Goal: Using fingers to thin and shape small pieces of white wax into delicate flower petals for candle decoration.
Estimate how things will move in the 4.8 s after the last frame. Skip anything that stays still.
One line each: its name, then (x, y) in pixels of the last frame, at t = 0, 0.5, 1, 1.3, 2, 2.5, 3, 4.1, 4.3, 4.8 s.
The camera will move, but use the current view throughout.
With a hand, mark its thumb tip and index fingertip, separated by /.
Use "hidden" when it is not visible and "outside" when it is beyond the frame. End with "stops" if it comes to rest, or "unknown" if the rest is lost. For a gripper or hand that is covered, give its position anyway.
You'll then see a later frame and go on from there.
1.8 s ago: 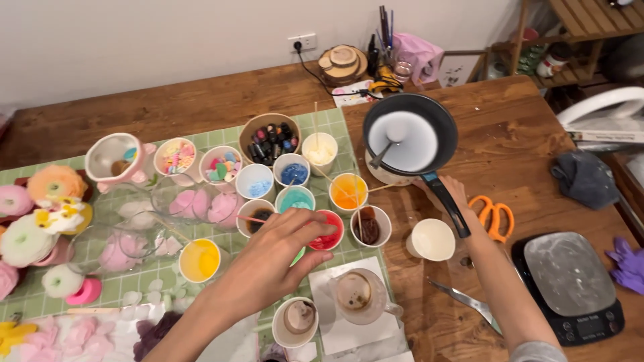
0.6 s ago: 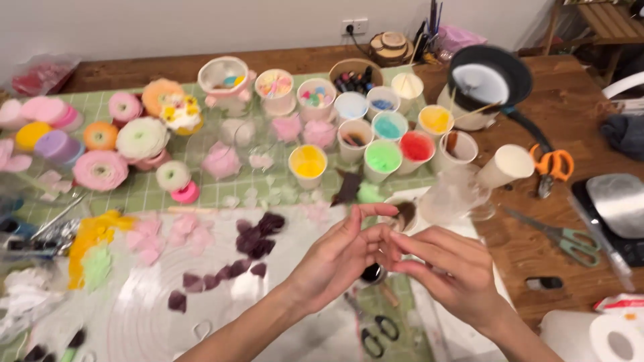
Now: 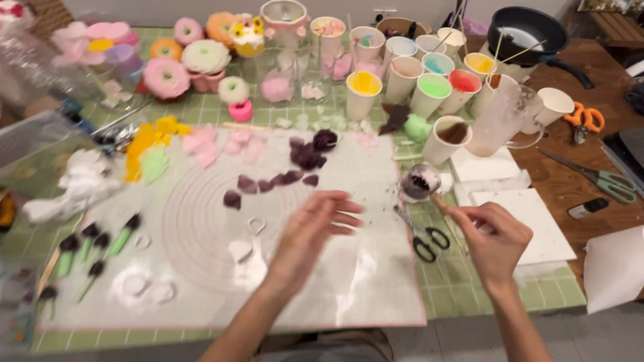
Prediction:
white petal-shaped ring cutter: (257, 225) (257, 225) (265, 209) (307, 228) (314, 233) (319, 229) stops
left hand: (327, 203)/(347, 197) (226, 220)/(225, 216) (273, 213)/(273, 199) (316, 237)/(315, 217) (322, 248)/(321, 225) (325, 241)/(318, 225) (324, 241)/(321, 225) (322, 239)/(321, 227) stops
right hand: (456, 206)/(461, 203) (466, 254)/(493, 220) (416, 255)/(423, 237) (375, 245)/(373, 230) (326, 238)/(329, 227) (326, 240)/(329, 231) (325, 241)/(329, 237) (341, 242)/(342, 242) (344, 240)/(331, 226) (344, 239)/(334, 224)

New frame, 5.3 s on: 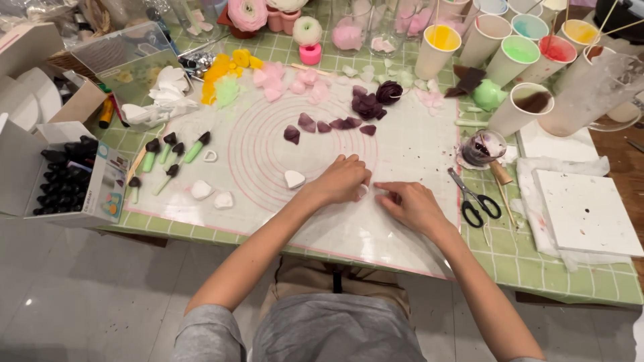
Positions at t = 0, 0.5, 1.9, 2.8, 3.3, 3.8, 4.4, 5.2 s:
white petal-shaped ring cutter: (364, 186) (369, 193) (360, 199) (346, 204) (331, 200) hidden hidden hidden
white petal veiner mold half: (294, 178) (294, 178) (294, 178) (294, 178) (294, 178) (294, 178) (369, 203) (362, 207)
left hand: (355, 200)/(362, 189) (362, 197)/(363, 192) (365, 204)/(369, 202) (351, 201)/(360, 194) (332, 196)/(341, 185) (320, 193)/(322, 183) (359, 192)/(359, 193) (362, 198)/(358, 199)
right hand: (383, 199)/(376, 186) (371, 203)/(372, 197) (370, 217)/(361, 203) (363, 207)/(360, 203) (358, 206)/(355, 208) (367, 199)/(361, 202) (380, 202)/(375, 186) (374, 207)/(362, 197)

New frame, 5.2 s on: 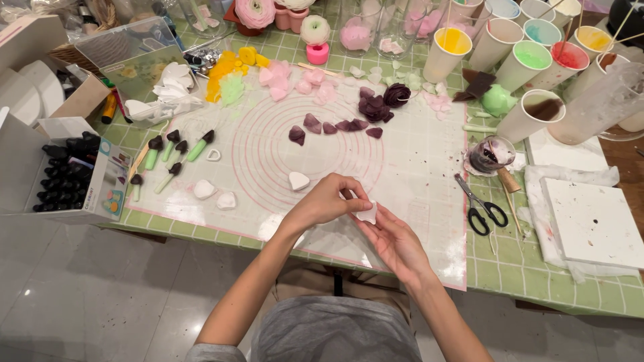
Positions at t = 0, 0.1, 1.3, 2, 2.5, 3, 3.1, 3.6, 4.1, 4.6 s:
white petal veiner mold half: (367, 213) (367, 211) (367, 210) (363, 205) (367, 204) (372, 202) (370, 203) (364, 199) (365, 201) (371, 207)
white petal veiner mold half: (298, 181) (298, 181) (298, 181) (365, 197) (373, 202) (371, 197) (370, 199) (365, 194) (339, 189) (293, 181)
left hand: (368, 206)/(364, 206) (368, 205)/(363, 203) (370, 207)/(359, 193) (370, 217)/(367, 174) (371, 218)/(378, 182) (373, 205)/(374, 191) (370, 204)/(372, 193) (366, 199)/(367, 187) (333, 180)/(334, 180) (358, 202)/(362, 192)
right hand: (380, 214)/(367, 204) (380, 212)/(366, 202) (380, 212)/(369, 197) (389, 201)/(373, 193) (383, 204)/(373, 195) (379, 206)/(376, 193) (378, 206)/(376, 194) (375, 201)/(371, 188) (381, 200)/(363, 187) (382, 202)/(366, 195)

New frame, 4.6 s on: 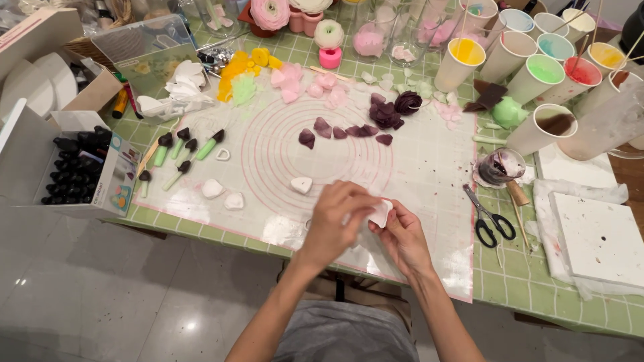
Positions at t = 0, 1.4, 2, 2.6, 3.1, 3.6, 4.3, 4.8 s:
white petal-shaped ring cutter: (312, 226) (312, 226) (312, 226) hidden hidden hidden (306, 219) (356, 208)
white petal veiner mold half: (380, 213) (390, 214) (428, 188) (429, 194) (447, 193) (447, 197) (461, 218) (433, 216)
thin translucent white wax petal: (379, 210) (394, 208) (364, 80) (389, 80) hidden hidden hidden hidden
left hand: (369, 209)/(374, 199) (390, 208)/(393, 205) (364, 87)/(365, 82) (384, 76)/(391, 74) (377, 76)/(388, 70) (321, 132)/(326, 125) (314, 220)/(306, 203) (384, 217)/(388, 195)
right hand: (391, 209)/(374, 201) (401, 209)/(385, 204) (445, 185)/(420, 179) (445, 189)/(421, 185) (454, 188)/(438, 179) (458, 191)/(443, 180) (474, 209)/(463, 200) (413, 214)/(413, 200)

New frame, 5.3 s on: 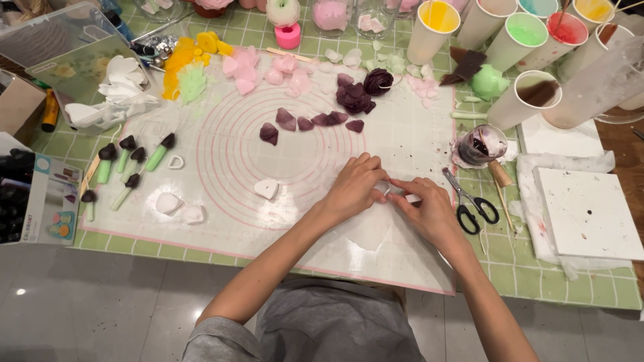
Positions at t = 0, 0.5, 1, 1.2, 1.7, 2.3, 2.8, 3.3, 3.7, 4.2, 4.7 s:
left hand: (384, 201)/(387, 179) (383, 205)/(379, 181) (384, 202)/(378, 182) (385, 200)/(382, 180) (379, 199)/(380, 185) (381, 197)/(382, 184) (378, 198)/(387, 186) (379, 201)/(388, 188) (380, 188)/(389, 185) (378, 192)/(389, 192) (373, 196)/(380, 190)
right hand: (393, 197)/(392, 179) (389, 198)/(388, 191) (391, 202)/(389, 195) (393, 201)/(389, 188) (402, 204)/(391, 184) (401, 203)/(393, 182) (401, 201)/(393, 181) (403, 203)/(394, 183) (403, 207)/(393, 187) (402, 206)/(394, 189) (401, 204)/(391, 182)

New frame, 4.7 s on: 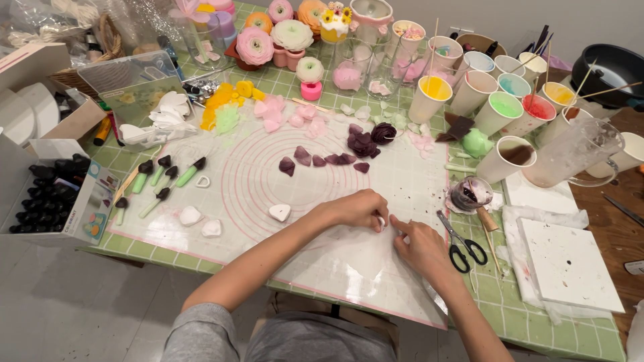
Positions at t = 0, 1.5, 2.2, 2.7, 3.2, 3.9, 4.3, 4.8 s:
white petal-shaped ring cutter: (381, 221) (380, 220) (381, 222) (389, 214) (357, 197) (334, 230) (376, 263) (379, 269)
white petal veiner mold half: hidden hidden (406, 239) (414, 234) (387, 215) hidden hidden hidden
thin translucent white wax petal: hidden hidden hidden (389, 215) (356, 199) (334, 235) (376, 268) (379, 274)
left hand: (375, 229)/(382, 225) (372, 227)/(382, 223) (374, 231)/(387, 223) (384, 225)/(389, 215) (358, 201)/(365, 200) (337, 235)/(340, 236) (379, 271)/(381, 272) (380, 277)/(385, 279)
right hand: (400, 239)/(392, 219) (402, 240)/(393, 220) (384, 241)/(391, 230) (393, 227)/(394, 224) (364, 209)/(371, 194) (344, 245)/(339, 232) (380, 279)/(380, 264) (383, 289)/(383, 270)

